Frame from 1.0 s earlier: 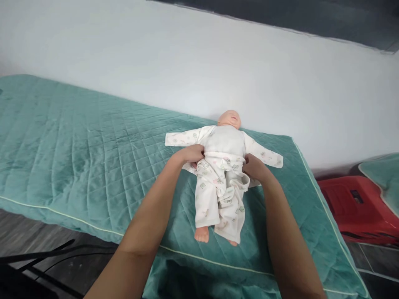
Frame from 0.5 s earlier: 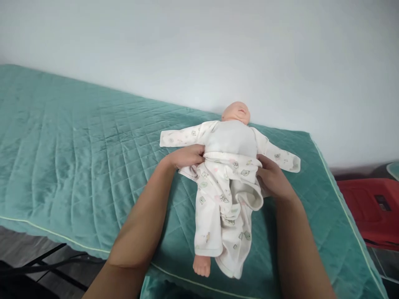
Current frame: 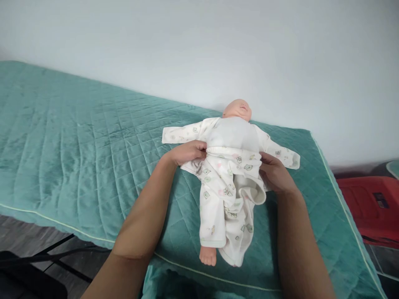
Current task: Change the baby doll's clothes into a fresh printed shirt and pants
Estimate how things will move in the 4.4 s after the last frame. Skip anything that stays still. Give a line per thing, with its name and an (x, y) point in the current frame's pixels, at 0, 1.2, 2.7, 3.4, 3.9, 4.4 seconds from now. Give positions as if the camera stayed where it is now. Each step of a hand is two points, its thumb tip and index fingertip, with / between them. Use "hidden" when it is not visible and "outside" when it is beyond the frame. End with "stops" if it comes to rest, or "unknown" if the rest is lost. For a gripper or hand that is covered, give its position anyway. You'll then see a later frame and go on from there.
left hand: (205, 160)/(210, 160) (208, 147)/(206, 149) (219, 151)/(210, 151) (210, 139)/(204, 140) (208, 150)/(205, 149) (204, 155)/(206, 154)
right hand: (251, 163)/(248, 157) (260, 152)/(262, 154) (252, 160)/(253, 164) (262, 145)/(263, 150) (255, 158)/(256, 157) (252, 170)/(253, 165)

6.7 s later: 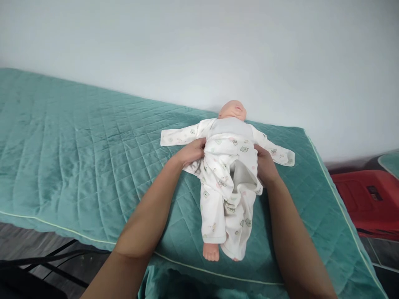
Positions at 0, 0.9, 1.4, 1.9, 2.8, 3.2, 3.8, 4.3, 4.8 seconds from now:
white printed baby pants: (229, 189) (228, 190) (226, 189) (226, 190) (226, 190) (224, 191) (224, 194) stops
left hand: (209, 156)/(219, 149) (215, 155)/(220, 146) (219, 151)/(220, 145) (219, 144)/(220, 144) (207, 148)/(208, 142) (206, 141)/(212, 140) (211, 142)/(214, 141) (220, 151)/(222, 143) (223, 151)/(216, 148)

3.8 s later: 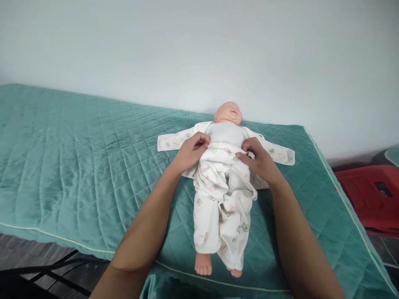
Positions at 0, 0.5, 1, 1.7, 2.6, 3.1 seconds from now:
white printed baby pants: (223, 198) (223, 198) (223, 200) (222, 192) (223, 186) (223, 182)
left hand: (207, 145)/(211, 144) (217, 154)/(219, 145) (220, 154)/(213, 151) (215, 129)/(208, 134) (211, 123)/(208, 128) (211, 127)/(221, 125)
right hand: (238, 154)/(245, 154) (237, 155)/(242, 154) (242, 155)/(242, 158) (235, 133)/(236, 137) (236, 126)/(241, 133) (236, 129)/(231, 128)

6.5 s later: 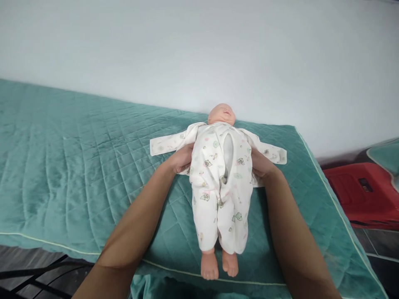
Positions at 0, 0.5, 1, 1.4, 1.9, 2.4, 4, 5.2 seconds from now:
white printed baby pants: (221, 184) (223, 184) (220, 181) (221, 180) (219, 177) (218, 174) (211, 179) (214, 178)
left hand: (210, 154)/(212, 148) (201, 143)/(207, 143) unknown

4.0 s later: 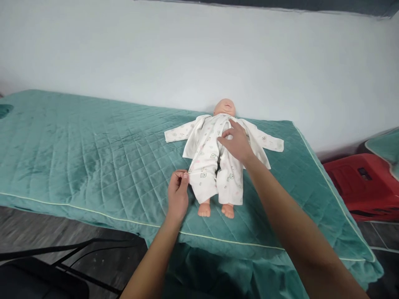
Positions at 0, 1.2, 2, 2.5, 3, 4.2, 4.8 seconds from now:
left hand: (185, 175)/(188, 179) (205, 201)/(207, 196) (197, 205)/(201, 201) (195, 213)/(201, 208) (233, 202)/(232, 199) (204, 221)/(201, 202) (199, 209)/(202, 207)
right hand: (220, 139)/(222, 139) (217, 194)/(212, 193) (221, 209)/(217, 209) (234, 210)/(229, 204) (242, 201)/(237, 198) (250, 220)/(247, 215) (248, 181)/(245, 170)

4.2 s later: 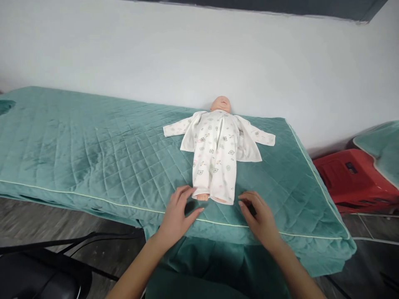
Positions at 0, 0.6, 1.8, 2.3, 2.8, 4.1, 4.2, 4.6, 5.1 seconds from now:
left hand: (199, 205)/(197, 188) (194, 194)/(197, 192) (214, 158)/(214, 152) (211, 152)/(211, 149) unknown
right hand: (241, 203)/(238, 199) (240, 171)/(238, 161) (227, 158)/(225, 152) (227, 157)/(223, 149) (222, 159)/(220, 154) (247, 139)/(250, 140) (244, 141)/(246, 142) (256, 133)/(253, 134) (241, 132)/(241, 125)

